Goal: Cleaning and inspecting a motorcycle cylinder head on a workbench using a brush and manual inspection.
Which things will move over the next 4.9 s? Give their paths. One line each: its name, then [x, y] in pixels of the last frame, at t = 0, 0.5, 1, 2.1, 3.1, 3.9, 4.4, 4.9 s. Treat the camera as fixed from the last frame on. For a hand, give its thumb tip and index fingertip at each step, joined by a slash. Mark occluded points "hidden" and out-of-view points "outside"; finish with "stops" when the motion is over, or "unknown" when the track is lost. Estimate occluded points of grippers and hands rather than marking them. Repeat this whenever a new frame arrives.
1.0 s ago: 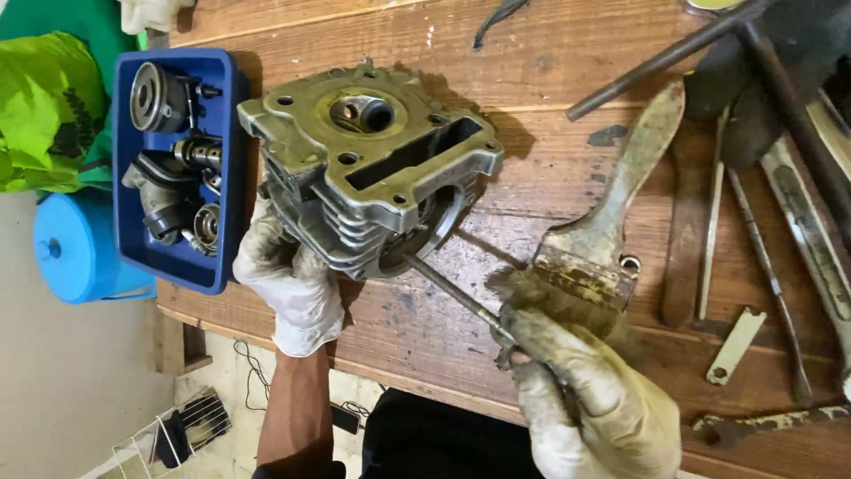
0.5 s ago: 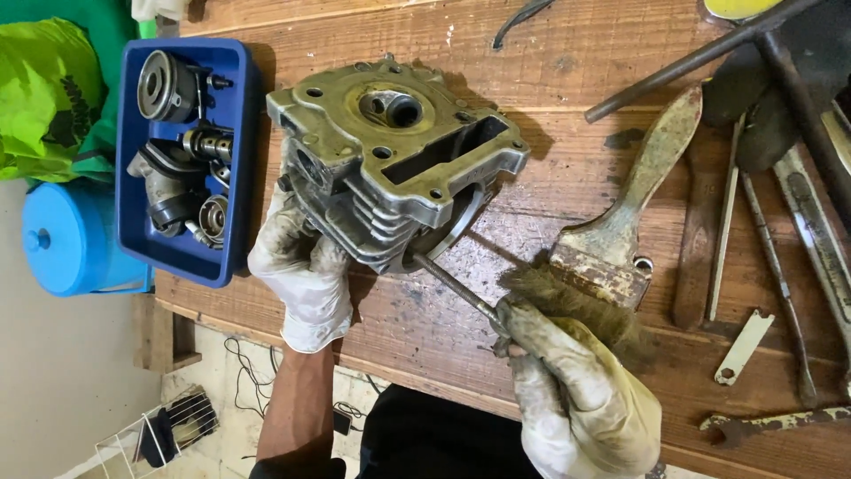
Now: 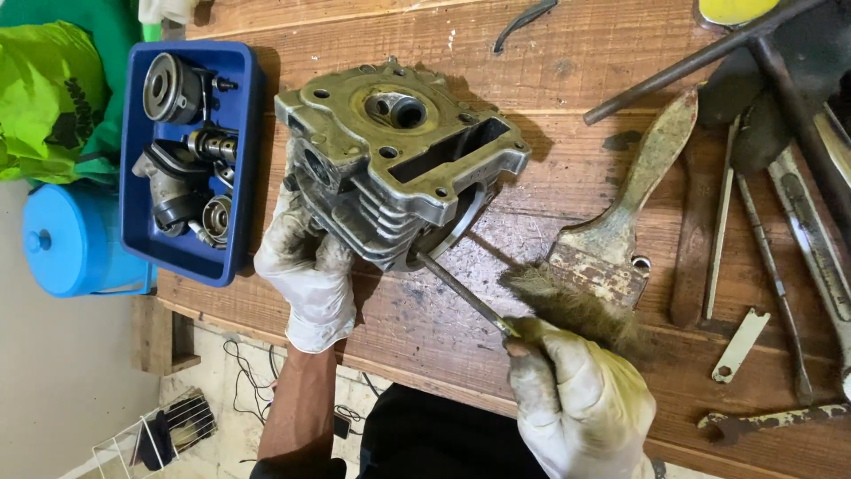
finned metal cylinder head: [396, 160] [402, 161] [400, 161] [407, 163] stops
thin metal rod tool: [479, 306] [497, 307] [498, 311] [497, 310] [501, 311] stops
left hand: [351, 221]/[334, 200] [357, 225]/[341, 201] [355, 225]/[342, 213] [357, 230]/[345, 209] [359, 228]/[347, 206] [365, 234]/[350, 221] [366, 237]/[350, 229] [360, 234]/[350, 221]
right hand: [524, 354]/[532, 321] [544, 365]/[555, 334] [554, 371]/[564, 334] [557, 366]/[562, 338] [549, 375]/[563, 337] [559, 369]/[560, 349] [571, 368]/[575, 343] [546, 364]/[566, 340]

